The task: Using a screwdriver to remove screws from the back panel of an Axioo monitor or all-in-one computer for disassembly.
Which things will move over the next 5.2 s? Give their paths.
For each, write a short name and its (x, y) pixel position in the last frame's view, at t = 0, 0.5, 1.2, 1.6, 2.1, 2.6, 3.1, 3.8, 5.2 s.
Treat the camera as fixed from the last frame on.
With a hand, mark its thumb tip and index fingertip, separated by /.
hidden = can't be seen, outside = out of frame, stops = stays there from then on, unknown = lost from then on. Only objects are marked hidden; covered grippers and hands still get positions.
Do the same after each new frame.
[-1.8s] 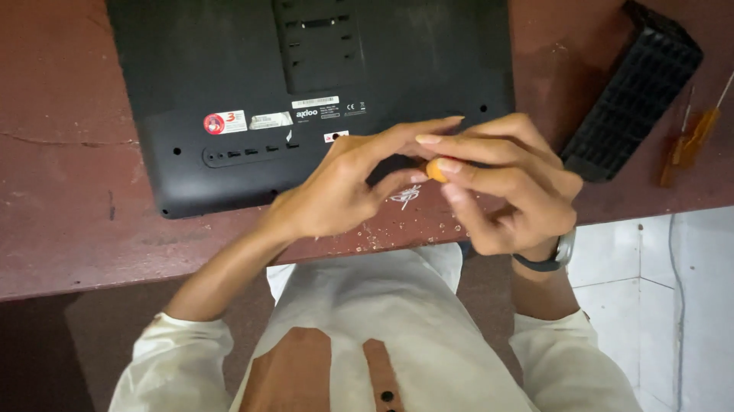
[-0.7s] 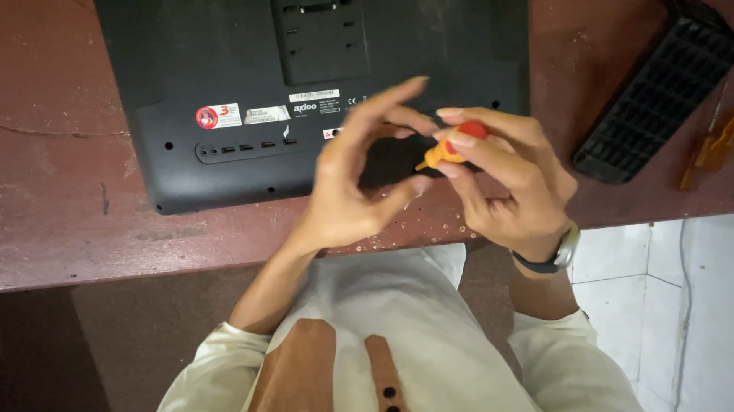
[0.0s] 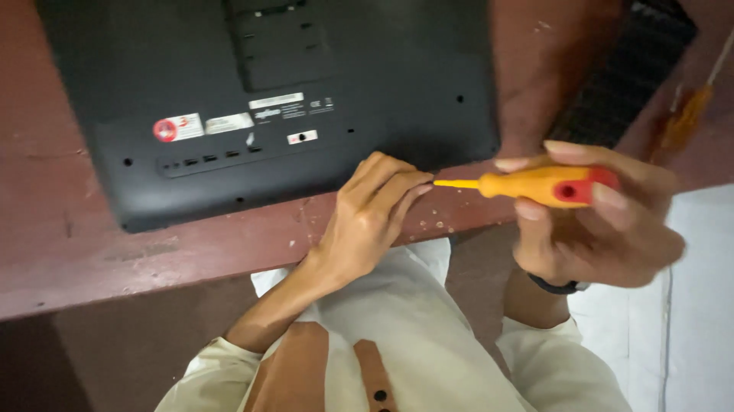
yellow screwdriver with red cap: (533, 185) (708, 200) (651, 185) (358, 192) (225, 209) (183, 220) (176, 234) (168, 220) (159, 219)
left hand: (429, 187)/(431, 175) (525, 124)/(542, 134) (352, 144)/(347, 113) (189, 196)/(79, 153) (159, 209)/(106, 169) (175, 225)/(173, 179) (219, 231)/(216, 205) (220, 215)/(203, 206) (209, 222)/(208, 210)
right hand: (540, 186)/(604, 184) outside (714, 195)/(711, 189) (370, 203)/(420, 171) (246, 218)/(216, 209) (191, 253)/(182, 219) (190, 246)/(177, 239) (168, 244)/(149, 233) (167, 230)/(160, 224)

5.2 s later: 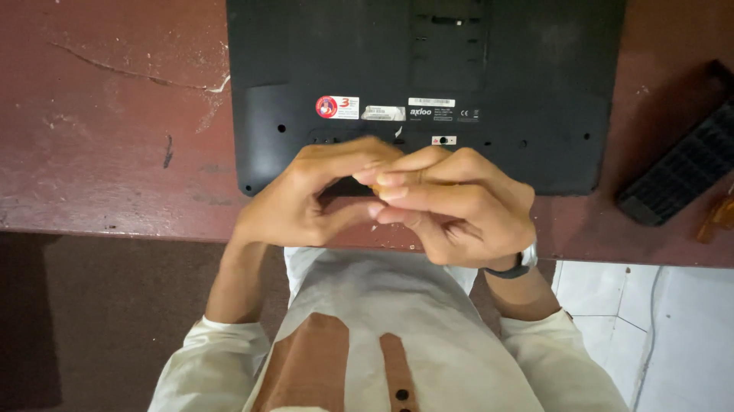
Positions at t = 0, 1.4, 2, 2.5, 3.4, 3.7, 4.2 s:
yellow screwdriver with red cap: (382, 189) (380, 193) (380, 204) (420, 203) (496, 202) (692, 252) (651, 249)
left hand: (395, 202)/(388, 191) (393, 207)/(393, 188) (379, 200)/(387, 191) (384, 198)/(362, 173) (411, 207)/(418, 179) (526, 220)/(543, 214) (431, 188)/(430, 191)
right hand: (379, 201)/(390, 193) (371, 210)/(381, 205) (393, 208)/(361, 190) (399, 208)/(359, 193) (499, 216)/(548, 208) (708, 265)/outside (679, 260)/outside

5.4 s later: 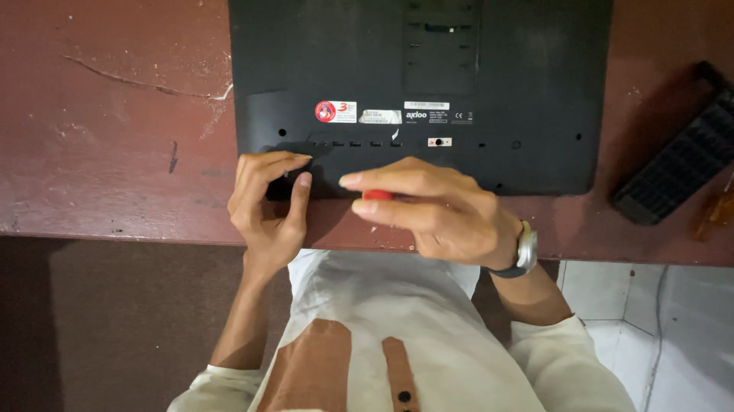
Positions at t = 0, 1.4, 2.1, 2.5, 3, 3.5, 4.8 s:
yellow screwdriver with red cap: (376, 197) (407, 194) (384, 184) (392, 178) (381, 177) (421, 186) outside
left hand: (302, 170)/(304, 162) (303, 172)/(302, 165) (315, 180)/(317, 162) (391, 192)/(394, 163) (385, 201)/(362, 127) (366, 201)/(359, 153) (620, 183)/(660, 182)
right hand: (376, 204)/(368, 205) (424, 201)/(423, 192) (376, 211)/(385, 191) (387, 210)/(389, 186) (388, 181)/(382, 182) (440, 194)/(444, 189) outside

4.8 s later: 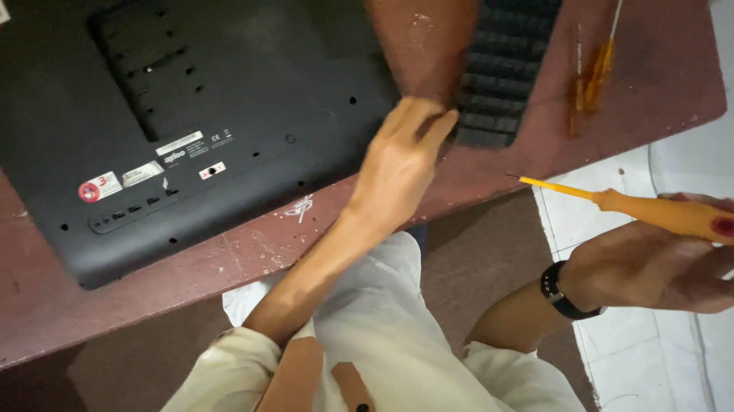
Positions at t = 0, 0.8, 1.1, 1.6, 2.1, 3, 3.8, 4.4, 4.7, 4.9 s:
yellow screwdriver with red cap: (642, 208) (34, 249) (8, 247) outside outside outside outside outside outside outside
left hand: (422, 131)/(446, 116) (151, 272)/(58, 251) (70, 272)/(11, 239) (46, 248)/(31, 218) (39, 244)/(43, 235) (39, 256)/(21, 223) (45, 255)/(41, 250) (33, 251)/(35, 247) (36, 255)/outside (34, 256)/(29, 254)
right hand: (714, 234)/(726, 236) (57, 278)/(39, 221) (23, 270)/(6, 226) outside outside outside outside outside outside outside

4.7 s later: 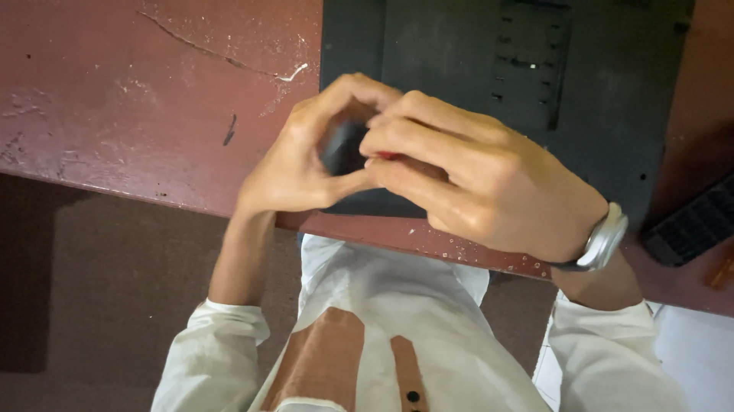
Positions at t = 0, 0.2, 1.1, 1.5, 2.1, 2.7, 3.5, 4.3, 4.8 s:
yellow screwdriver with red cap: (385, 154) (381, 167) (393, 142) (399, 131) (383, 140) (379, 142) (375, 139) (381, 139) (381, 131)
left hand: (393, 157)/(385, 113) (387, 156)/(372, 146) (391, 158)/(398, 120) (397, 163)/(392, 131) (341, 145)/(351, 78) (349, 153)/(364, 110) (383, 146)/(351, 128) (343, 138)/(329, 71) (345, 149)/(350, 98)
right hand: (377, 164)/(389, 173) (379, 169)/(353, 181) (402, 144)/(371, 152) (401, 130)/(381, 149) (383, 139)/(367, 120) (348, 162)/(368, 106) (362, 137)/(355, 99) (385, 136)/(377, 122) (389, 138)/(384, 119)

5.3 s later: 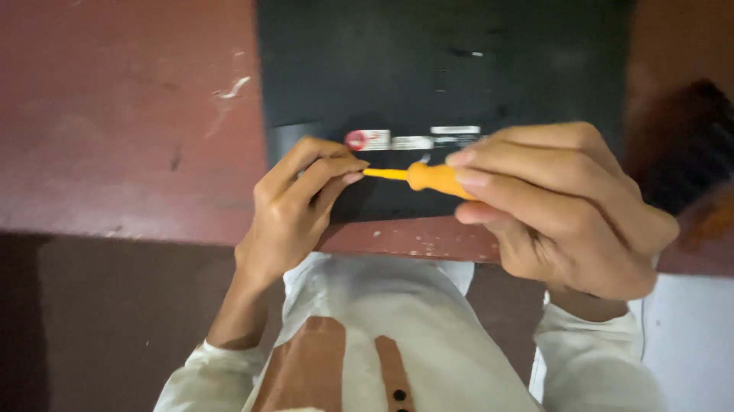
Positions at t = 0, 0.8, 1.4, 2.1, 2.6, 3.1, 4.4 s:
yellow screwdriver with red cap: (436, 179) outside (699, 294) (282, 235) (254, 240) (232, 275) (234, 287)
left hand: (354, 172)/(361, 167) (604, 194)/(645, 195) (449, 203)/(443, 205) (291, 229)/(265, 202) (281, 218)/(269, 199) (271, 251)/(236, 195) (284, 237)/(249, 255)
right hand: (461, 201)/(474, 176) outside outside (285, 261)/(281, 218) (250, 260)/(236, 212) (228, 276)/(205, 256) (241, 292)/(233, 273)

